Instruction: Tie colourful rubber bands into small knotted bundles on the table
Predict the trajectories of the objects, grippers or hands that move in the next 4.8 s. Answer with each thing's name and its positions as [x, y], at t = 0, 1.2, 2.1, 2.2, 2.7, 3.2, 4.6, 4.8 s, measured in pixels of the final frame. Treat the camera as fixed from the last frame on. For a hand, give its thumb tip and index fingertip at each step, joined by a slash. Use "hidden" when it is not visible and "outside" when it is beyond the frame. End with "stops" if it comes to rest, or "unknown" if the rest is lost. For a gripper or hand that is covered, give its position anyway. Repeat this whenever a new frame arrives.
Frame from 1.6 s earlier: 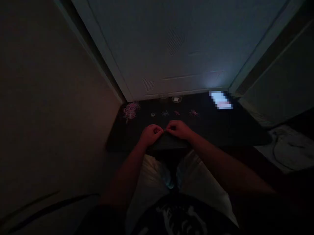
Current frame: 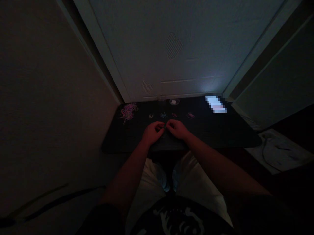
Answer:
left hand: [163, 129]/[164, 125] [163, 130]/[162, 130] [159, 128]/[159, 129] [160, 128]/[160, 129] stops

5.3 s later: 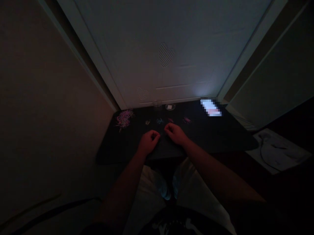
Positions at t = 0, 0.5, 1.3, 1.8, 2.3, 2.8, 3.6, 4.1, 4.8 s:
small knotted rubber band bundle: [162, 133] [161, 133] [161, 133] [161, 134] [161, 133] [162, 128] [158, 138] stops
left hand: [159, 136]/[159, 136] [159, 135]/[158, 136] [159, 135]/[158, 136] [159, 136]/[159, 136] [159, 134]/[158, 135] [158, 128]/[158, 128] [157, 140]/[157, 138] [159, 142]/[159, 143] [158, 141]/[158, 141]
right hand: [166, 130]/[165, 131] [164, 134]/[162, 132] [164, 133]/[163, 134] [163, 135]/[162, 136] [164, 133]/[163, 133] [167, 129]/[167, 130] [167, 129]/[167, 131] [167, 130]/[167, 132] [164, 138]/[163, 139]

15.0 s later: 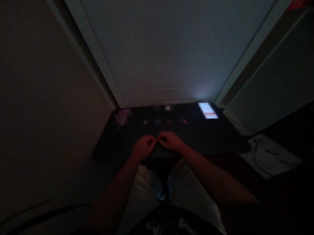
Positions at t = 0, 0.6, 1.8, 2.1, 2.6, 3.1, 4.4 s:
small knotted rubber band bundle: [157, 141] [156, 137] [156, 139] [156, 138] [157, 136] [146, 127] hidden
left hand: [155, 142]/[155, 143] [153, 139]/[152, 141] [154, 140]/[154, 141] [154, 139]/[153, 140] [153, 138]/[153, 139] [146, 127]/[146, 128] [147, 121]/[147, 117]
right hand: [160, 141]/[158, 141] [161, 137]/[160, 137] [158, 139]/[157, 140] [160, 137]/[159, 139] [162, 135]/[161, 136] [163, 132]/[164, 135] [159, 144]/[158, 143]

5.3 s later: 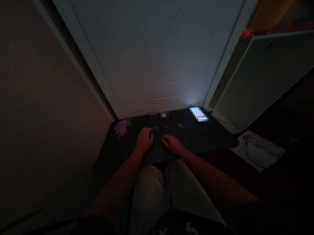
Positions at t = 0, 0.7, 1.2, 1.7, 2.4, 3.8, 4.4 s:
yellow-green rubber band: [153, 131] [160, 139] stops
left hand: [153, 134]/[153, 130] [159, 142]/[160, 142] stops

